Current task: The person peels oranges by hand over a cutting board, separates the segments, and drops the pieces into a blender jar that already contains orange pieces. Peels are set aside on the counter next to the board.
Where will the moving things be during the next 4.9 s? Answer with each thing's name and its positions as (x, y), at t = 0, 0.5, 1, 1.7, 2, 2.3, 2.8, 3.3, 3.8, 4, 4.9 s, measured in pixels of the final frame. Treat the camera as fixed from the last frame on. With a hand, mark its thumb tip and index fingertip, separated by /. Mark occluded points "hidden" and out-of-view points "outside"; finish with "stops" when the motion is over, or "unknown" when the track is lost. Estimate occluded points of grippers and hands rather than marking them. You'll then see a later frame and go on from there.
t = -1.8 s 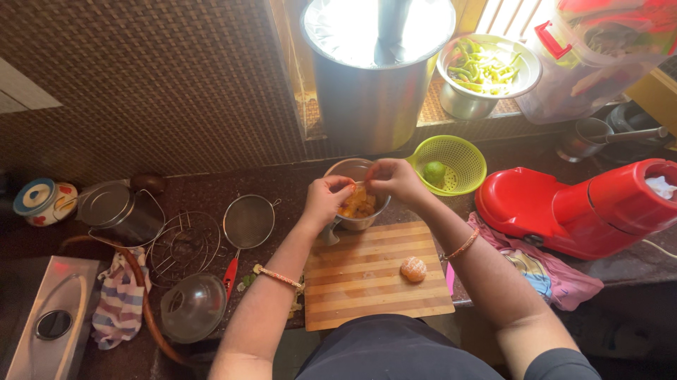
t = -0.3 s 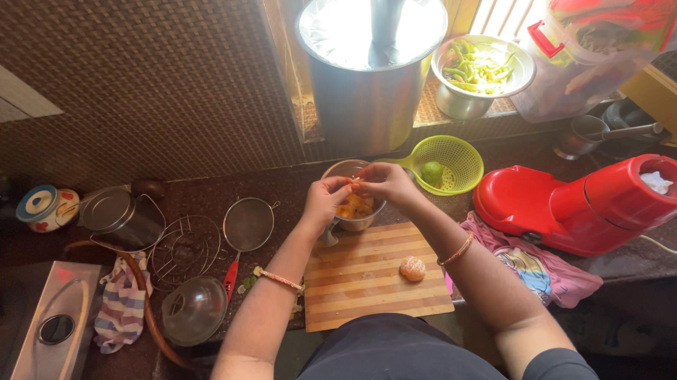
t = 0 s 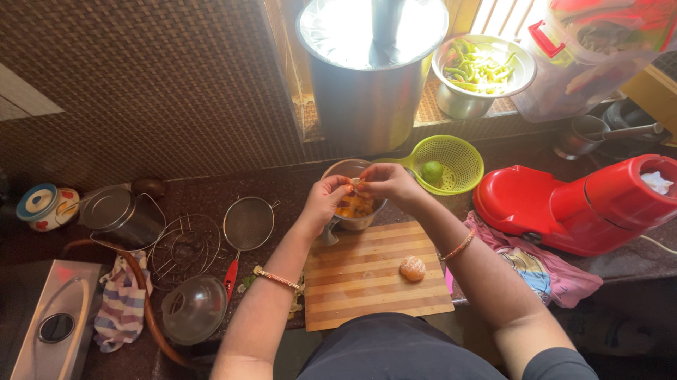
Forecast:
orange segment with loose membrane: (357, 183) (354, 183) (353, 179) (351, 181) stops
left hand: (350, 185)/(354, 186) (345, 182)/(349, 181) (351, 184)/(352, 185) (341, 181)/(343, 179) (340, 181)/(342, 180) (344, 182)/(347, 181) (331, 179)/(336, 179) (335, 182)/(338, 182) (338, 183)/(341, 182) stops

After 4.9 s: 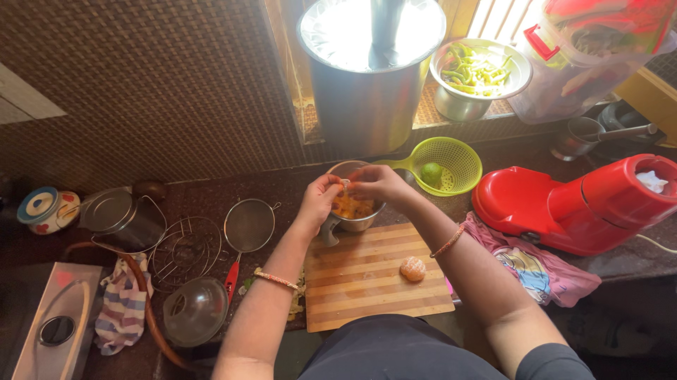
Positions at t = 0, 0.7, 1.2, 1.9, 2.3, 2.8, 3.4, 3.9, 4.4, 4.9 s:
orange segment with loose membrane: (345, 184) (341, 185) (336, 190) (340, 191) (341, 191) (332, 196) (291, 263) hidden hidden hidden
left hand: (341, 185)/(344, 185) (332, 184)/(335, 182) (330, 191)/(335, 191) (336, 193)/(341, 193) (336, 193)/(339, 191) (321, 197)/(325, 195) (292, 268)/(291, 264) (288, 299)/(286, 294) (283, 289)/(276, 285) (301, 284)/(292, 271)
right hand: (353, 186)/(351, 182) (361, 187)/(360, 183) (364, 183)/(362, 184) (348, 197)/(345, 190) (351, 196)/(350, 193) (356, 197)/(355, 195) (367, 194)/(361, 183) (367, 190)/(369, 184) (417, 278)/(410, 258) (409, 280)/(406, 266)

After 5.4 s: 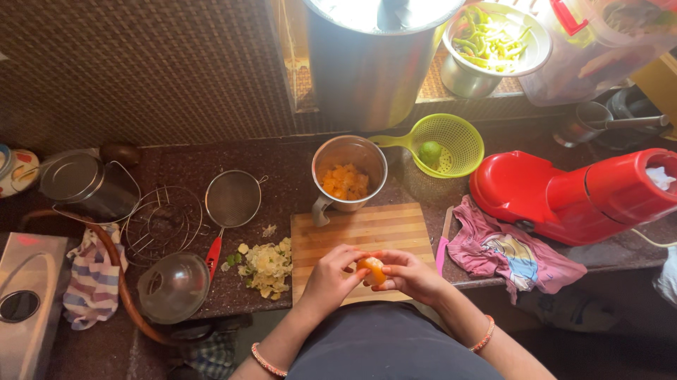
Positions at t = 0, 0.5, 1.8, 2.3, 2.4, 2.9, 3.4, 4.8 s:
peeled orange half: (372, 270) (369, 272) (388, 265) stops
left hand: (367, 270)/(366, 254) (367, 277)/(364, 261) (352, 256)/(345, 253) (355, 260)/(355, 248) (356, 259)/(355, 248) (358, 262)/(356, 254) (353, 262)/(354, 253) (349, 264)/(345, 254)
right hand: (384, 266)/(370, 256) (374, 277)/(368, 267) (370, 258)/(370, 248) (369, 261)/(372, 255) (371, 259)/(372, 252) (373, 257)/(373, 250) (368, 262)/(364, 255) (368, 265)/(374, 261)

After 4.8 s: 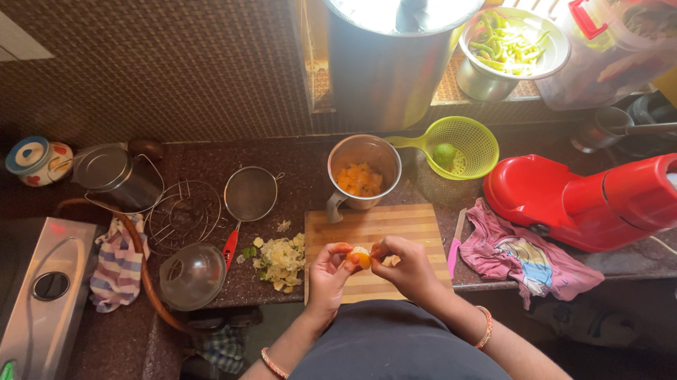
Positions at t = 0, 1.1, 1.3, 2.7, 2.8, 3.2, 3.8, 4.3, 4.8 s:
orange segment: (360, 258) (359, 261) (357, 260) (245, 284) (245, 285) (263, 281) (328, 266) (360, 253) (364, 251)
left hand: (355, 259)/(351, 250) (355, 259)/(358, 251) (351, 253)/(354, 245) (237, 285)/(238, 271) (237, 285)/(239, 270) (257, 279)/(260, 266) (319, 273)/(316, 249) (356, 263)/(356, 247) (368, 258)/(365, 245)
right hand: (374, 260)/(380, 257) (373, 267)/(374, 261) (369, 265)/(373, 258) (291, 267)/(291, 264) (299, 270)/(292, 263) (305, 280)/(295, 265) (332, 272)/(336, 263) (370, 257)/(370, 251) (371, 258)/(378, 252)

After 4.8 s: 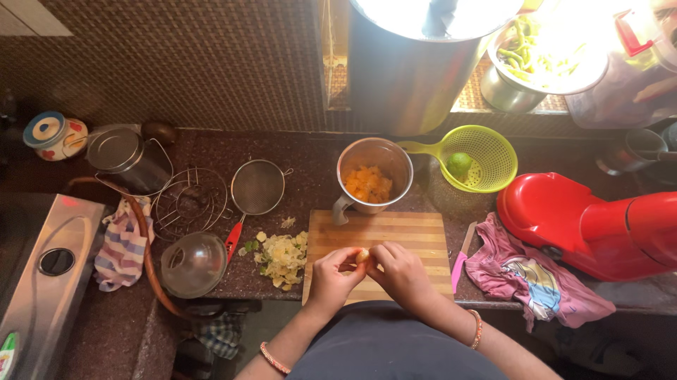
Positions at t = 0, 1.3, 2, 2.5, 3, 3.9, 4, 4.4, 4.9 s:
orange segment: (362, 255) (314, 260) (307, 260) (308, 253) (282, 245) (297, 254) (298, 253) (288, 254) (270, 255)
left hand: (365, 263)/(363, 249) (308, 258)/(317, 246) (309, 268)/(308, 250) (305, 259)/(308, 245) (276, 248)/(279, 235) (296, 260)/(295, 244) (297, 261)/(296, 246) (282, 256)/(284, 244) (268, 258)/(267, 244)
right hand: (368, 264)/(376, 259) (332, 255)/(328, 245) (318, 267)/(321, 261) (323, 254)/(325, 250) (328, 264)/(329, 261) (302, 261)/(304, 252) (303, 261)/(304, 253) (299, 250)/(298, 247) (281, 259)/(281, 251)

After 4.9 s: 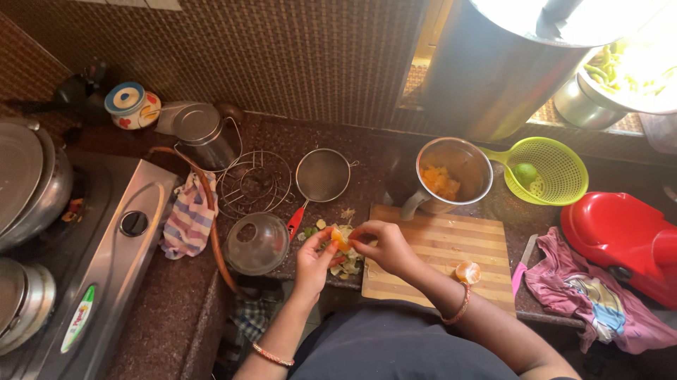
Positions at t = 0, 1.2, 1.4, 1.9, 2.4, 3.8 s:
orange segment: (340, 240) (377, 250) (384, 252) (385, 265) (365, 262) (347, 259)
left hand: (335, 243)/(334, 229) (373, 257)/(377, 242) (383, 261)/(387, 250) (386, 257)/(393, 257) (368, 260)/(373, 249) (341, 254)/(348, 241)
right hand: (353, 244)/(352, 237) (397, 250)/(401, 245) (403, 257)/(408, 252) (414, 253)/(419, 250) (402, 240)/(400, 233) (374, 240)/(382, 236)

